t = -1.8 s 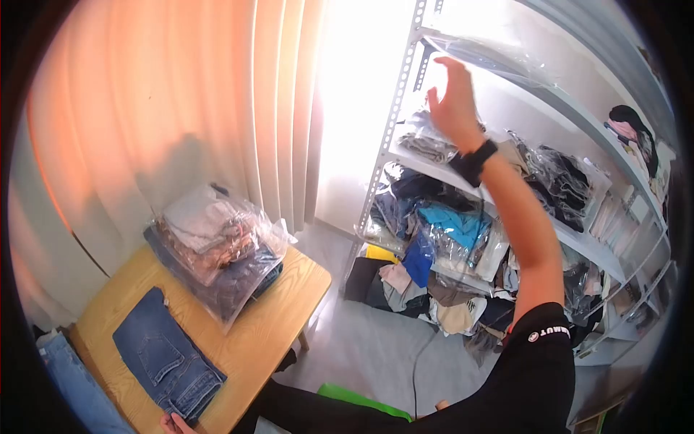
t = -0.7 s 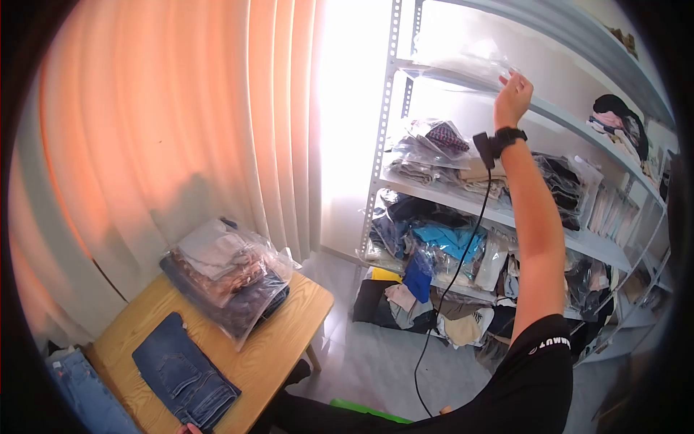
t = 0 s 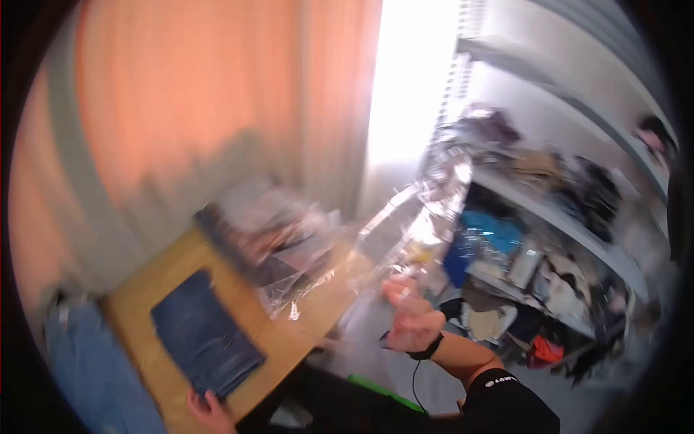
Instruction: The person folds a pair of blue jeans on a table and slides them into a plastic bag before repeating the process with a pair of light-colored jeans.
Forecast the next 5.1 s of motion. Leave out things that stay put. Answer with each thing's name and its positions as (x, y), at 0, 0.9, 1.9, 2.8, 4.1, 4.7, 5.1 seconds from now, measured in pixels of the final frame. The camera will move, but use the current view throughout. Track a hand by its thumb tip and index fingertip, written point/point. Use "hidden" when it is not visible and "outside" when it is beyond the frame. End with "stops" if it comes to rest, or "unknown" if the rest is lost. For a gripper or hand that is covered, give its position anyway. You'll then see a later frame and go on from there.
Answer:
dark blue jeans: (206, 335) (230, 394) (254, 396) (318, 363) (302, 375) (291, 374) (265, 366)
clear plastic bag: (369, 244) (180, 308) (199, 339) (199, 339) (196, 335) (212, 344) (199, 328)
left hand: (206, 388)/(191, 380) outside/(240, 426) (285, 433)/(236, 421) (371, 432)/(369, 392) (232, 365)/(227, 357) (236, 399)/(240, 391) (246, 394)/(215, 389)
right hand: (390, 321)/(394, 319) (230, 331)/(221, 323) (283, 424)/(268, 392) (362, 398)/(340, 376) (353, 394)/(334, 384) (332, 398)/(314, 384) (295, 392)/(277, 367)

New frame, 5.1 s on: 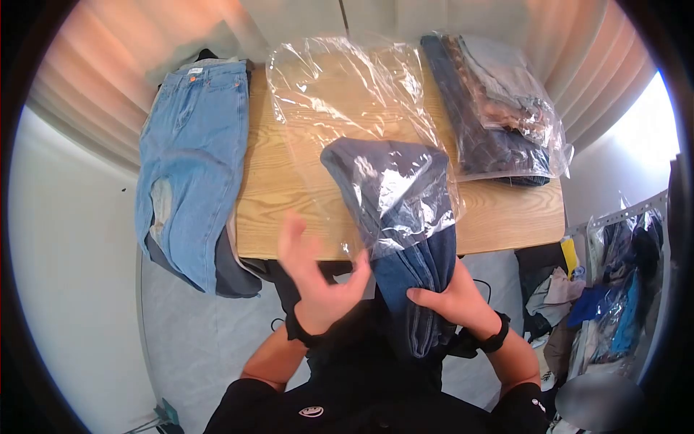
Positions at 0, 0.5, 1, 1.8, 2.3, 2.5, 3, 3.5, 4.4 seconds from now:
dark blue jeans: (401, 233) (383, 220) (377, 223) (343, 155) (326, 167) (330, 165) (504, 58) (498, 65) (496, 57)
clear plastic bag: (363, 141) (369, 135) (377, 145) (354, 165) (341, 175) (336, 173) (510, 65) (499, 67) (495, 58)
left hand: (362, 259)/(334, 233) (341, 218)/(376, 209) (340, 242)/(368, 237) (333, 251)/(356, 239) (343, 265)/(366, 256) (355, 292)/(368, 260) (356, 289)/(368, 266) (343, 246)/(351, 226) (349, 229)/(351, 214)
right hand: (411, 296)/(417, 250) (411, 241)/(402, 229) (424, 300)/(418, 286) (390, 187)/(393, 178) (367, 204)/(360, 202) (371, 206)/(362, 200) (579, 147)/(568, 122) (534, 97)/(531, 94) (495, 209)/(503, 186)

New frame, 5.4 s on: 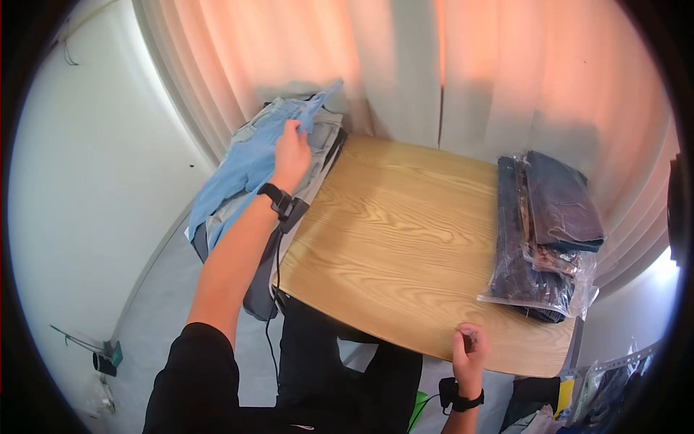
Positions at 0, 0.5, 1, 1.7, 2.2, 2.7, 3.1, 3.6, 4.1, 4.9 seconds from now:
light blue jeans: (247, 165) (264, 222) (257, 245) (348, 234) (416, 268) (426, 232) (424, 248) (426, 265) (401, 303) (411, 226)
left hand: (302, 132)/(298, 124) (342, 264)/(352, 247) (308, 340)/(314, 335) (309, 321)/(310, 312) (281, 199)/(267, 190) (258, 133)/(246, 129) (236, 247)/(233, 241) (275, 360)/(269, 342) (231, 318)/(243, 318) (270, 174)/(254, 164)
right hand: (457, 336)/(460, 331) (449, 310)/(455, 287) (354, 203)/(361, 209) (504, 133)/(498, 143) (592, 227)/(591, 227) (629, 201)/(627, 192) (596, 293)/(614, 271) (576, 328)/(578, 321) (594, 334)/(596, 321) (604, 242)/(602, 249)

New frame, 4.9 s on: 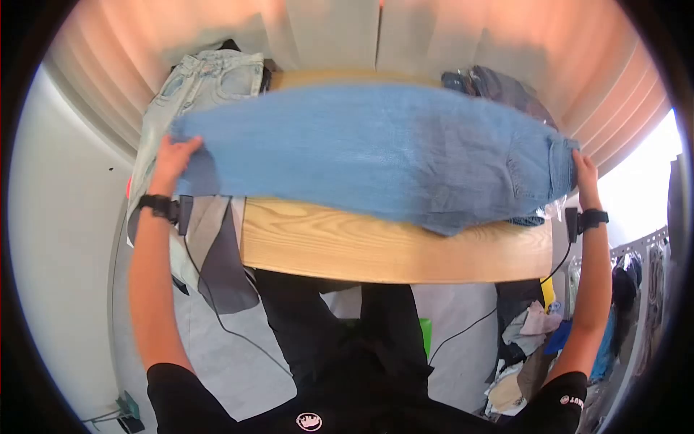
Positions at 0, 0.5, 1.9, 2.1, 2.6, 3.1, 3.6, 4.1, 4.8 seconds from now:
light blue jeans: (374, 154) (378, 177) (374, 228) (373, 225) (377, 229) (371, 232) (378, 226) (423, 232) (435, 238)
left hand: (198, 140)/(175, 135) (215, 143)/(210, 141) (176, 165)/(168, 164) (181, 170)/(172, 171) (175, 189)/(175, 194) (180, 208)/(168, 205) (185, 203)/(198, 192) (341, 238)/(333, 196) (407, 268)/(413, 254)
right hand: (571, 152)/(569, 158) (557, 171)/(554, 164) (563, 232)/(564, 231) (553, 231)/(552, 230) (549, 251)/(549, 245) (554, 274)/(547, 262) (536, 277)/(529, 254) (529, 273)/(522, 252) (529, 271)/(524, 250)

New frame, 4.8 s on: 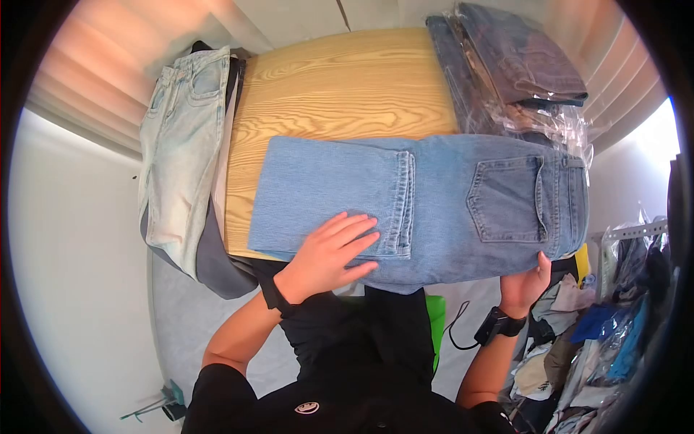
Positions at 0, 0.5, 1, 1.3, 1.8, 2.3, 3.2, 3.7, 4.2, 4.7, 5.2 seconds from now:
light blue jeans: (421, 212) (417, 210) (417, 211) (414, 208) (420, 207) (420, 207) (316, 209) (318, 203) (325, 177) (320, 198) (323, 200)
left hand: (370, 253)/(376, 237) (370, 245)/(372, 234) (290, 235)/(276, 196) (289, 240)/(270, 192) (295, 223)/(287, 151) (243, 219)/(242, 206) (245, 242)/(245, 219) (242, 213)/(234, 193) (265, 204)/(256, 186) (244, 173)/(243, 166) (252, 166)/(247, 168)
right hand: (542, 256)/(536, 226) (517, 256)/(530, 228) (516, 254)/(530, 228) (519, 252)/(528, 228) (520, 252)/(525, 230) (514, 258)/(538, 233) (315, 249)/(294, 222) (373, 276)/(362, 250) (413, 225)/(445, 178) (320, 278)/(314, 246) (320, 290)/(314, 253)

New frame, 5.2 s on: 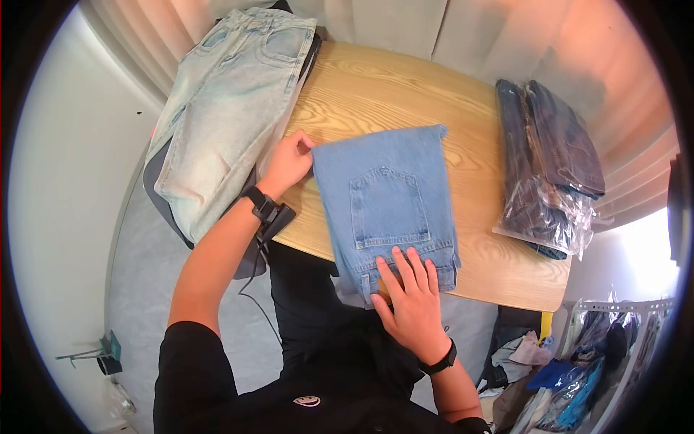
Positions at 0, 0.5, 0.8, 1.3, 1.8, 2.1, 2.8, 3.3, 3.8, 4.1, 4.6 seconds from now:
light blue jeans: (387, 212) (385, 215) (385, 215) (385, 215) (379, 215) (380, 215) (384, 210) (423, 155) stops
left hand: (316, 151)/(310, 151) (370, 237)/(357, 177) (369, 252)/(356, 179) (364, 252)/(355, 178) (350, 249)/(353, 175) (347, 249)/(351, 178) (349, 298)/(331, 245) (365, 217)/(365, 180) (395, 223)/(384, 177) (390, 226)/(380, 176) (387, 229)/(377, 178)
right hand: (377, 297)/(384, 262) (406, 238)/(396, 182) (402, 180)/(413, 140) (416, 140)/(432, 120) (451, 146)/(453, 140) (452, 143)/(454, 139) (410, 306)/(417, 267) (481, 283)/(509, 233) unknown

